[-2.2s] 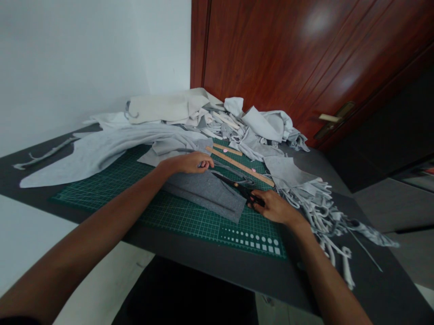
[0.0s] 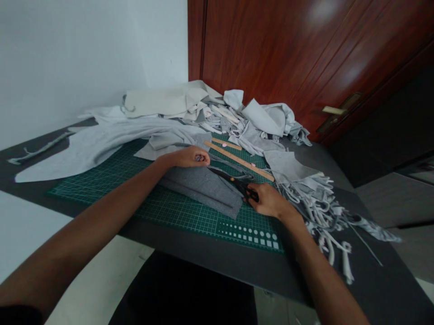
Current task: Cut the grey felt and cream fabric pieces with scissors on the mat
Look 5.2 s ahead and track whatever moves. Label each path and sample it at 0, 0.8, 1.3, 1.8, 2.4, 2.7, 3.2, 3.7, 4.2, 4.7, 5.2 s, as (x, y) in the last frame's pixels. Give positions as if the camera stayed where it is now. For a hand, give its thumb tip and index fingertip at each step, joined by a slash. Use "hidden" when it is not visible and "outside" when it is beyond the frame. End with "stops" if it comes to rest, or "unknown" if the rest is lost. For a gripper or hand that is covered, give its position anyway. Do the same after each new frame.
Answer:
right hand: (249, 199)/(249, 199) (249, 199)/(249, 199) (248, 199)/(247, 197) (247, 198)/(246, 197) (247, 199)/(246, 197) (247, 198)/(246, 197) (250, 201)/(249, 201) (254, 202)/(254, 203) (252, 201)/(254, 203) (252, 201)/(254, 203) (254, 203)/(257, 205)

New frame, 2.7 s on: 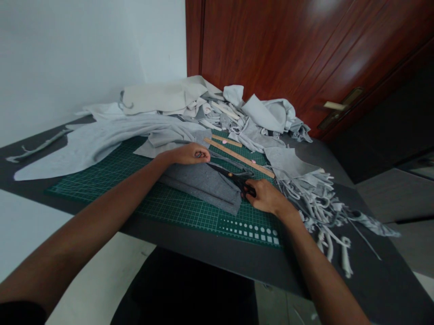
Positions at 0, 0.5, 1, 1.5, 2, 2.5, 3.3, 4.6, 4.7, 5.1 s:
black scissors: (233, 176) (235, 179) (239, 180) (239, 180) (239, 180) (241, 181) stops
right hand: (247, 195)/(246, 193) (250, 197)/(250, 197) (254, 198)/(254, 200) (252, 198)/(254, 200) (252, 197)/(254, 199) (254, 199)/(257, 202) (253, 198)/(255, 199) (254, 197)/(258, 200) (255, 199)/(258, 201) (258, 201)/(259, 202)

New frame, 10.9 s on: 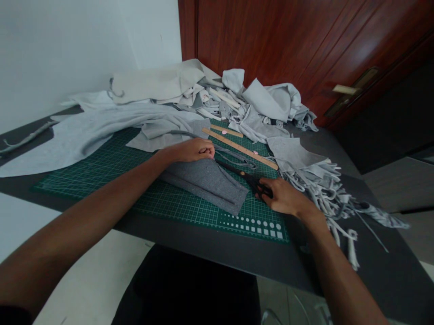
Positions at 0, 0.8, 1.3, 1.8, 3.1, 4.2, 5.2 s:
right hand: (262, 196)/(262, 196) (257, 193)/(257, 192) (259, 195)/(259, 193) (257, 192)/(257, 191) (259, 192)/(258, 188) stops

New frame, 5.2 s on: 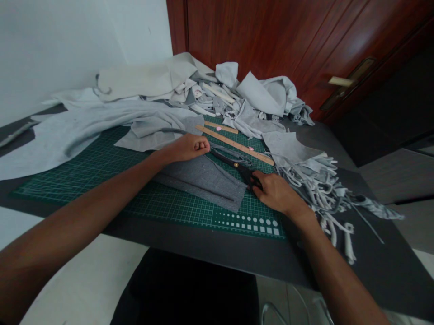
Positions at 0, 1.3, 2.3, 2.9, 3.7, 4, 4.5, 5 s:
black scissors: (238, 167) (245, 160) (255, 149) (260, 148) (264, 149) (268, 147) (270, 146) (271, 145)
dark grey felt piece: (201, 179) (201, 179) (209, 166) stops
right hand: (254, 186)/(253, 183) (255, 180)/(254, 178) (252, 166)/(251, 171) (257, 163)/(256, 171) (260, 161)/(260, 170) (261, 162)/(262, 171) (264, 160)/(264, 171) (265, 159)/(266, 170)

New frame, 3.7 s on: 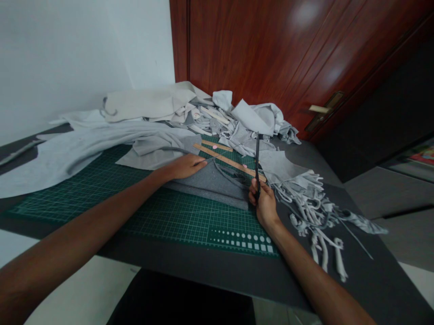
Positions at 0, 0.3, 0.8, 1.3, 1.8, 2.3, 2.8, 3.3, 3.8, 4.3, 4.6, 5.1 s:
black scissors: (257, 168) (260, 166) (262, 165) (263, 165) (257, 165) (235, 173) (227, 170) (240, 168) (253, 165) (254, 165) (242, 166) (226, 171)
dark grey felt piece: (207, 183) (208, 183) (208, 183) (208, 183) (208, 184) (208, 187) (206, 188) (208, 191) (206, 192) (205, 192) (204, 191) (201, 189)
left hand: (207, 164)/(203, 170) (208, 164)/(203, 171) (209, 164)/(203, 171) (209, 164)/(204, 171) (208, 166)/(201, 173) (215, 166)/(221, 153) (213, 155)/(216, 163) (214, 156)/(212, 169) (217, 164)/(210, 175) (218, 168)/(207, 176) (214, 164)/(214, 168) (207, 147)/(206, 152)
right hand: (253, 179)/(254, 187) (255, 180)/(256, 188) (257, 178)/(258, 188) (258, 178)/(259, 188) (252, 180)/(253, 189) (235, 193)/(237, 195) (232, 196)/(232, 196) (238, 188)/(240, 192) (250, 181)/(251, 188) (250, 180)/(252, 189) (237, 188)/(241, 191) (235, 197)/(236, 198)

